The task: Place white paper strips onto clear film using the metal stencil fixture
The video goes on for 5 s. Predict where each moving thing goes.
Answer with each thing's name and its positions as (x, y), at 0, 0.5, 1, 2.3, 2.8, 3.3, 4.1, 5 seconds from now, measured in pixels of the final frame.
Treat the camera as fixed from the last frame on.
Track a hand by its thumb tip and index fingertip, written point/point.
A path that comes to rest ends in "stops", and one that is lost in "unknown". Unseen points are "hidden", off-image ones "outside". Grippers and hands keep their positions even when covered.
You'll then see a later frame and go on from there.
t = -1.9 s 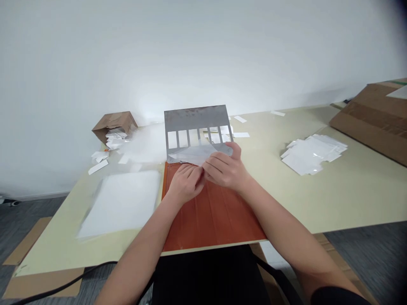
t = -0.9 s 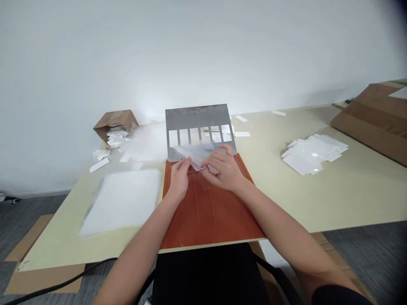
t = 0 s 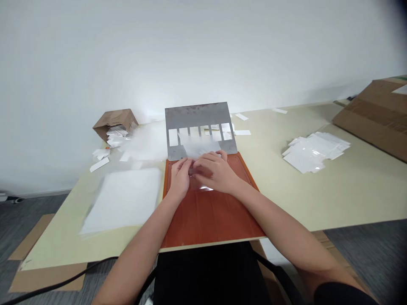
left hand: (192, 156)/(193, 168) (193, 157)/(193, 155) (193, 157)/(193, 155) (193, 158)/(193, 157) (191, 156)/(192, 156) (192, 160)/(195, 166) stops
right hand: (196, 173)/(196, 171) (196, 171)/(197, 171) (195, 172)/(197, 172) (196, 170)/(196, 172) (198, 167)/(199, 171) (196, 168)/(198, 169) (195, 171)/(199, 174) (200, 163)/(203, 166)

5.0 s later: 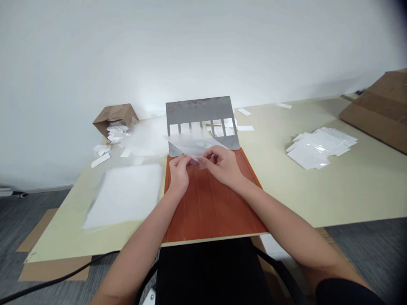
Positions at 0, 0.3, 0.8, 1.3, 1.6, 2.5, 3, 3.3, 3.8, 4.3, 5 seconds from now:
clear plastic film sheet: (196, 145) (196, 146) (198, 149) (210, 159) (214, 169) (217, 186) (211, 164) (197, 139) (189, 130) stops
translucent white strip: hidden hidden (217, 148) (231, 158) (236, 169) (224, 216) (221, 202) (215, 170) (209, 161) (209, 159) (219, 147)
left hand: (191, 157)/(195, 165) (190, 158)/(197, 164) (189, 150)/(194, 154) (193, 165)/(197, 172) (193, 171)/(195, 179) (196, 173)/(201, 177) (186, 157)/(192, 155) (176, 147)/(179, 143) (169, 143)/(172, 140) (167, 144)/(170, 140) (164, 144)/(167, 140)
right hand: (201, 159)/(205, 162) (205, 155)/(208, 158) (224, 137)/(226, 141) (235, 147)/(239, 150) (237, 152)/(242, 153) (234, 154)/(242, 158) (240, 137)/(238, 151) (229, 158)/(227, 161) (220, 171)/(220, 169) (219, 169)/(221, 169) (229, 148)/(235, 150)

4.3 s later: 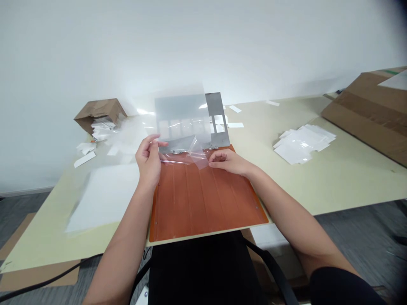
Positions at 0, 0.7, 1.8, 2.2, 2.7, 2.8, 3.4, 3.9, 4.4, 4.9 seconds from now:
clear plastic film sheet: (178, 125) (176, 126) (176, 137) (177, 137) (193, 143) (195, 145) (198, 149) (192, 143) (181, 136) (183, 136)
translucent white strip: (199, 157) (210, 144) (213, 152) (217, 155) (231, 176) (232, 179) (239, 192) (243, 200) (240, 193) (235, 183)
left hand: (155, 141)/(159, 137) (153, 142)/(155, 137) (155, 147)/(158, 140) (155, 147)/(157, 140) (170, 150)/(175, 145) (172, 150)/(177, 146) (175, 151)/(180, 148) (173, 149)/(177, 145) (163, 146)/(167, 141) (164, 144)/(167, 139)
right hand: (209, 166)/(211, 166) (219, 146)/(225, 147) (230, 153)/(228, 150) (234, 157)/(233, 156) (253, 187)/(250, 186) (255, 194)/(251, 192) (262, 212)/(259, 210) (263, 222)/(259, 223) (251, 215)/(248, 209) (241, 199)/(241, 195)

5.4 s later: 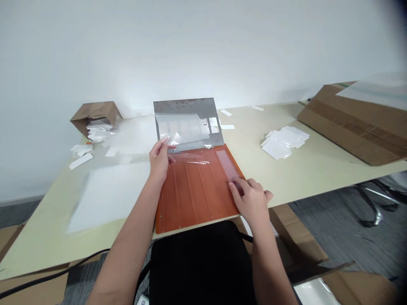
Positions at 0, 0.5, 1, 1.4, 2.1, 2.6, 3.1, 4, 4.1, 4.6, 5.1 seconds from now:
clear plastic film sheet: (184, 136) (188, 138) (190, 136) (193, 148) (195, 152) (190, 150) (185, 145) (188, 145) stops
left hand: (167, 143)/(169, 139) (171, 144)/(173, 140) (185, 146)/(183, 141) (193, 162)/(192, 153) (191, 162)/(192, 163) (188, 157)/(189, 159) (182, 156)/(187, 155) (183, 157)/(191, 155) (183, 157)/(192, 155) (181, 157)/(192, 154) (183, 159)/(195, 155)
right hand: (233, 184)/(233, 182) (233, 184)/(233, 182) (196, 154)/(191, 148) (190, 152)/(184, 147) (190, 151)/(186, 155) (187, 156)/(182, 152) (193, 155)/(183, 154) (193, 154)/(186, 155) (194, 153)/(188, 154) (195, 156)/(186, 154) (198, 151)/(192, 154)

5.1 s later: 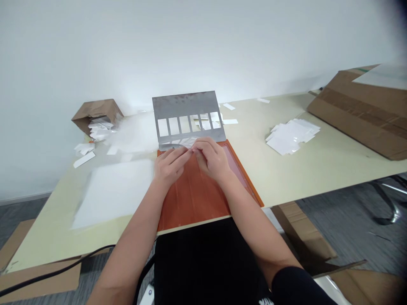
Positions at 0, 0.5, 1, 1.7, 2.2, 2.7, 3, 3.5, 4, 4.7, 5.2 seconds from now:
clear plastic film sheet: (187, 143) (187, 146) (184, 146) (187, 157) (185, 160) (178, 156) (176, 162) (177, 155) (173, 150) (188, 132) (178, 138)
translucent white strip: hidden hidden (204, 145) (214, 154) (215, 156) (218, 168) (221, 170) (222, 171) (222, 171) hidden hidden
left hand: (182, 157)/(194, 152) (186, 158)/(198, 156) (186, 165)/(200, 163) (164, 160)/(171, 148) (145, 150)/(149, 151) (142, 141)/(141, 150) (146, 143)/(141, 150) (151, 144)/(145, 144) (151, 139)/(147, 142) (193, 164)/(192, 165) (187, 157)/(194, 154)
right hand: (196, 149)/(191, 151) (201, 141)/(198, 144) (212, 130)/(209, 136) (221, 143)/(222, 142) (222, 142)/(221, 141) (212, 148)/(212, 149) (214, 153)/(212, 152) (214, 153)/(212, 154) (215, 154)/(212, 154) (192, 157)/(187, 140) (193, 154)/(184, 150)

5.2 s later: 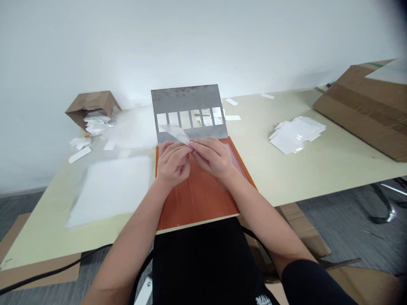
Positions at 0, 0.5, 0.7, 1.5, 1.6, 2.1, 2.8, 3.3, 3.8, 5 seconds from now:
clear plastic film sheet: (178, 135) (180, 135) (181, 134) (183, 137) (183, 137) (183, 138) (182, 138) (182, 139) (188, 142) (184, 146)
left hand: (188, 155)/(195, 152) (187, 153)/(191, 152) (186, 154)/(191, 153) (189, 154)/(194, 155) (190, 154)/(195, 156) (189, 155)/(195, 157) (187, 162)/(194, 145) (185, 162)/(197, 142) (196, 162)/(179, 133) (184, 158)/(184, 148)
right hand: (194, 152)/(184, 147) (194, 153)/(186, 151) (192, 152)/(188, 152) (198, 153)/(194, 154) (199, 152)/(194, 154) (202, 151)/(195, 154) (203, 153)/(197, 157) (207, 144)/(201, 150) (198, 152)/(193, 154) (200, 147)/(196, 149)

